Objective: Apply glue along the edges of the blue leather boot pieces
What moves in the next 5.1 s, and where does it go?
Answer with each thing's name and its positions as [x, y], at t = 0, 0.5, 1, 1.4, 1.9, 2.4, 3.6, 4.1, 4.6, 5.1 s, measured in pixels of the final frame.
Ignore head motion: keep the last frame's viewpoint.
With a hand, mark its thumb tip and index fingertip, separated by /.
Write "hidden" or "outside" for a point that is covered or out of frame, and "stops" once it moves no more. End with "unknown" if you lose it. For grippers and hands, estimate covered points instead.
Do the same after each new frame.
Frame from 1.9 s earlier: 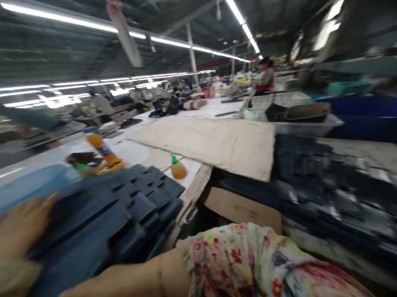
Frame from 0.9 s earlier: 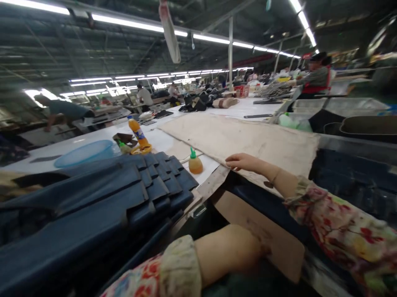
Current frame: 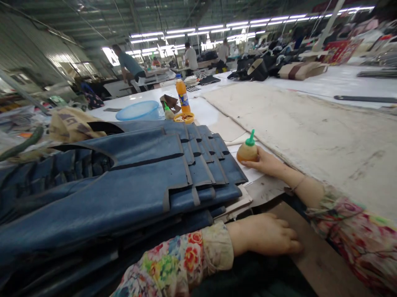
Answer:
amber glue squeeze bottle with green nozzle: [248, 153] [246, 152] [250, 149] [263, 144] [274, 160] [280, 172] [233, 117] [231, 118] [231, 119] [236, 125]
left hand: [291, 251]/[292, 250] [282, 242]/[282, 239] [283, 244]/[284, 240] [282, 236]/[281, 233] [284, 179]/[274, 168] [290, 185]/[283, 169] [281, 230]/[277, 229] [281, 231]/[277, 230] unknown
right hand: [242, 162]/[248, 148] [239, 160]/[246, 147] [244, 157]/[248, 144] [258, 154]/[261, 141] [271, 171]/[273, 147] [287, 168]/[277, 162] [228, 115]/[232, 107] [227, 115]/[230, 109] [227, 116]/[229, 110] [234, 121]/[233, 117]

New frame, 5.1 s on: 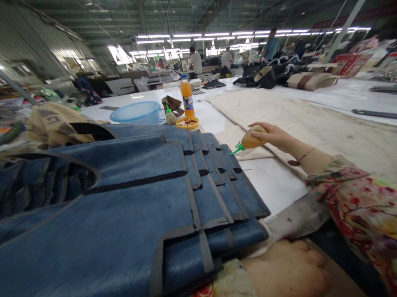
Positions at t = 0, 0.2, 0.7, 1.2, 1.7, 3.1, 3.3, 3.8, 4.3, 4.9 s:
amber glue squeeze bottle with green nozzle: [252, 139] [257, 141] [257, 140] [261, 149] [267, 154] [298, 180] [303, 186] [296, 186] [295, 183] [273, 162]
left hand: [328, 296]/[318, 294] [327, 294]/[315, 290] [321, 288]/[313, 285] [322, 290]/[312, 283] [321, 289]/[312, 282] [321, 285]/[316, 281] stops
right hand: [251, 133]/[248, 128] [253, 135]/[251, 130] [254, 135]/[252, 129] [263, 143]/[260, 136] [268, 148]/[263, 141] [303, 180]/[291, 165] [306, 185]/[295, 170] [299, 186]/[290, 169] [297, 182]/[287, 165] [274, 165]/[272, 149]

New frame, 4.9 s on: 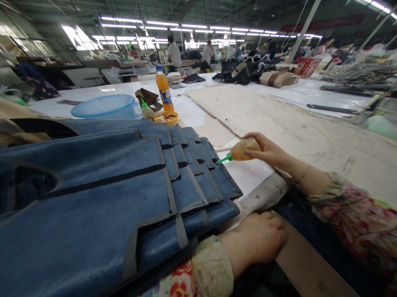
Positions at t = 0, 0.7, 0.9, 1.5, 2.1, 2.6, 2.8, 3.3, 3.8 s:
amber glue squeeze bottle with green nozzle: [244, 150] [232, 139] [227, 134] [224, 128] [238, 148] [231, 144] [226, 140] [227, 139] [223, 137]
right hand: [244, 152]/[243, 139] [232, 140]/[232, 129] [226, 135]/[228, 124] [220, 126]/[222, 118] [238, 148]/[238, 138] [230, 144]/[232, 135] [225, 140]/[228, 130] [225, 138]/[227, 130] [221, 135]/[225, 127]

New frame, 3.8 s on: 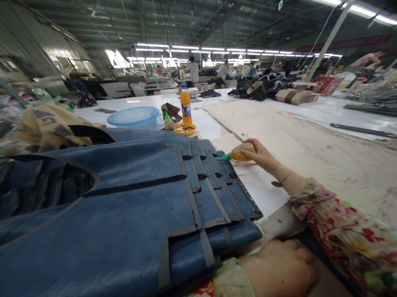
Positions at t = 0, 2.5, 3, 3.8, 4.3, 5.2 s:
amber glue squeeze bottle with green nozzle: [242, 153] [221, 133] [233, 141] [239, 146] [245, 155] [256, 167]
right hand: [241, 151]/[244, 143] [219, 129]/[223, 126] [230, 136]/[231, 133] [237, 142]/[238, 137] [244, 150]/[242, 145] [256, 163]/[252, 155]

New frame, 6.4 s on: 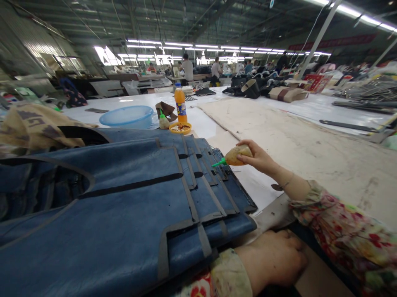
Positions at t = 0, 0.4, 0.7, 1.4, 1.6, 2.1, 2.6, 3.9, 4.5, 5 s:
amber glue squeeze bottle with green nozzle: [237, 156] [230, 148] [225, 142] [223, 141] [228, 146] [231, 149] [235, 155] [259, 183] [247, 166] [256, 174]
right hand: [237, 157]/[237, 146] [228, 148]/[230, 138] [223, 142]/[226, 133] [222, 138]/[224, 133] [226, 141]/[225, 137] [229, 144]/[229, 139] [234, 150]/[231, 145] [259, 178]/[249, 168] [247, 163]/[245, 153] [257, 168]/[251, 159]

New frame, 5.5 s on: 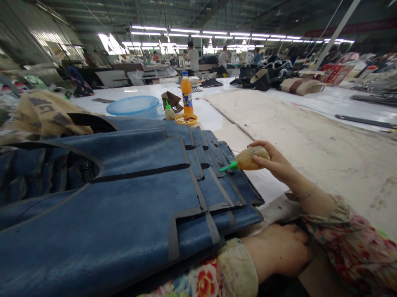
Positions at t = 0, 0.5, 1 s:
amber glue squeeze bottle with green nozzle: [251, 158] [235, 144] [234, 143]
right hand: [251, 157]/[250, 146] [235, 143]/[236, 134] [233, 142]/[235, 133]

